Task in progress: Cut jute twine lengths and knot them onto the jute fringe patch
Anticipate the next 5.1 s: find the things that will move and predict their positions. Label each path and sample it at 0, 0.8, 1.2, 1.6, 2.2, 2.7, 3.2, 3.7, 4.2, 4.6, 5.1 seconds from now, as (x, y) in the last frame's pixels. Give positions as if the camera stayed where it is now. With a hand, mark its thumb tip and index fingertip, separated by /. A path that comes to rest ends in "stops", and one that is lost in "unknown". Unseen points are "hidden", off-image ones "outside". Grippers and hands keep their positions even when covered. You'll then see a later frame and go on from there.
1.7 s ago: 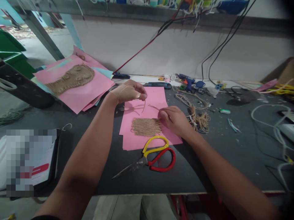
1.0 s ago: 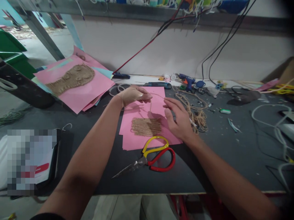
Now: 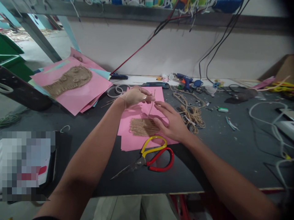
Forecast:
long tangled jute twine: (192, 115) (192, 115) (193, 115) (193, 115) (193, 115) (193, 116) (193, 118) (179, 104) (194, 113) (192, 121) (200, 121)
left hand: (154, 101)/(152, 103) (155, 108)/(154, 109) (154, 105)/(154, 106) (156, 101)/(155, 102) (158, 103)/(156, 105) (157, 104)/(156, 104) (144, 78)/(142, 83) (110, 52)/(111, 62) (90, 43)/(92, 56) (123, 62)/(124, 71) (152, 104)/(152, 105)
right hand: (155, 120)/(152, 108) (159, 116)/(153, 105) (157, 117)/(155, 100) (158, 115)/(157, 100) (163, 111)/(159, 99) (161, 113)/(157, 99) (164, 108)/(163, 110) (180, 104)/(178, 105) (196, 103)/(197, 104) (177, 112)/(176, 99) (155, 117)/(157, 111)

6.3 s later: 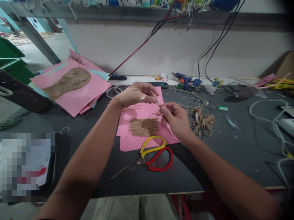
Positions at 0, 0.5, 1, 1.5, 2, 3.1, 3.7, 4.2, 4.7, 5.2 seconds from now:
red and yellow handled scissors: (146, 159) (146, 159) (146, 159) (146, 159) (146, 159) (146, 159) (146, 159) (147, 161) (161, 113) (158, 119)
long tangled jute twine: (202, 121) (202, 121) (202, 121) (203, 121) (202, 120) (208, 120) (199, 120) (201, 120) stops
left hand: (156, 102)/(158, 96) (157, 103)/(157, 101) (150, 95)/(149, 95) (143, 108)/(143, 106) (159, 111)/(159, 111) (138, 107)/(137, 110) (138, 106)/(138, 109) (139, 106)/(137, 108) (139, 101)/(137, 103) (138, 99)/(137, 101)
right hand: (161, 106)/(161, 108) (160, 107)/(160, 109) (163, 105)/(162, 106) (164, 106)/(163, 106) (161, 108)/(160, 109) (181, 101)/(180, 101) (155, 164)/(145, 155) (162, 155)/(147, 154) (162, 107)/(154, 122) (156, 113)/(151, 128)

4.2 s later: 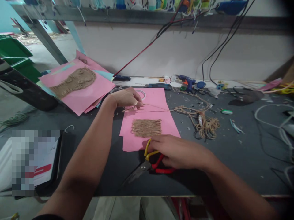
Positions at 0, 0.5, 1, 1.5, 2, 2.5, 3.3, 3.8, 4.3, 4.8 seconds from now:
red and yellow handled scissors: (150, 163) (165, 115) (162, 120) stops
left hand: (143, 107)/(140, 109) (143, 102)/(141, 104) (142, 100)/(141, 102) (144, 102)/(143, 104) stops
right hand: (165, 157)/(149, 155) (166, 109)/(158, 123) (160, 114)/(154, 129) (161, 114)/(155, 129) (161, 114)/(157, 130) (157, 117)/(157, 131) (156, 119)/(157, 132) (156, 120)/(157, 133) (155, 121)/(159, 135) (156, 122)/(160, 135)

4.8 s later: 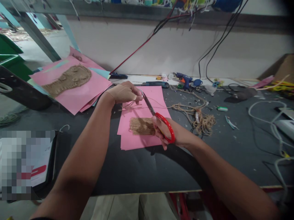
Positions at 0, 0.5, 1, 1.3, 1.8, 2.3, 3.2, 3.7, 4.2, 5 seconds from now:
red and yellow handled scissors: (158, 119) (157, 119) (162, 113) (160, 132) (148, 152) (148, 154) (150, 156) stops
left hand: (140, 100)/(140, 102) (139, 100)/(139, 103) (133, 101)/(134, 102) (135, 101)/(134, 100) (133, 103)/(134, 102) (130, 102)/(134, 102) (131, 98)/(134, 96) (138, 97)/(140, 95) (133, 98)/(134, 97) (122, 107)/(124, 107)
right hand: (153, 119)/(157, 132) (151, 121)/(157, 132) (156, 115)/(160, 124) (160, 146)/(164, 140) (157, 158)/(152, 151) (155, 160)/(149, 152) (152, 118)/(150, 119) (145, 104)/(145, 103) (147, 103)/(148, 102) (140, 104)/(140, 105)

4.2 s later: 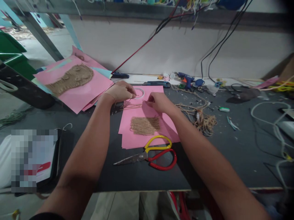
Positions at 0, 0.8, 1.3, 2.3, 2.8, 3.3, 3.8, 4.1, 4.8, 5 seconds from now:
short folded jute twine length: (133, 106) (133, 106) (135, 100) (139, 98) (140, 96) stops
left hand: (134, 98)/(135, 97) (124, 107)/(126, 107) (127, 102)/(127, 101) (131, 98)/(132, 95) (132, 95)/(132, 93) (131, 95)/(132, 93) (133, 97)/(132, 93) (132, 96)/(132, 92) stops
right hand: (148, 102)/(149, 101) (141, 104)/(141, 105) (145, 100)/(145, 101) (149, 98)/(151, 97) (149, 99)/(151, 96) (149, 100)/(149, 96) (147, 97)/(150, 97) (149, 97)/(151, 96) (150, 97)/(152, 95) (150, 97)/(153, 94)

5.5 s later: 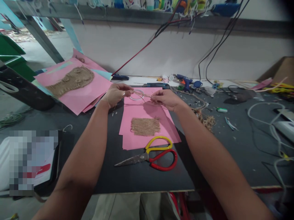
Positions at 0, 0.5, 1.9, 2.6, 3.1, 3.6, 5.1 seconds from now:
short folded jute twine length: (142, 95) (142, 94) (142, 96) (143, 101) (148, 98) (145, 102) (151, 104)
left hand: (133, 94)/(133, 90) (133, 92)/(133, 90) (132, 93)/(131, 95) (146, 96)/(147, 94) (144, 103)/(143, 106) (148, 101)/(149, 104) (149, 106)/(151, 109)
right hand: (150, 99)/(153, 97) (151, 98)/(154, 96) (151, 98)/(153, 93) (152, 98)/(154, 92) (156, 96)/(158, 90) (155, 98)/(156, 93) (156, 99)/(158, 94)

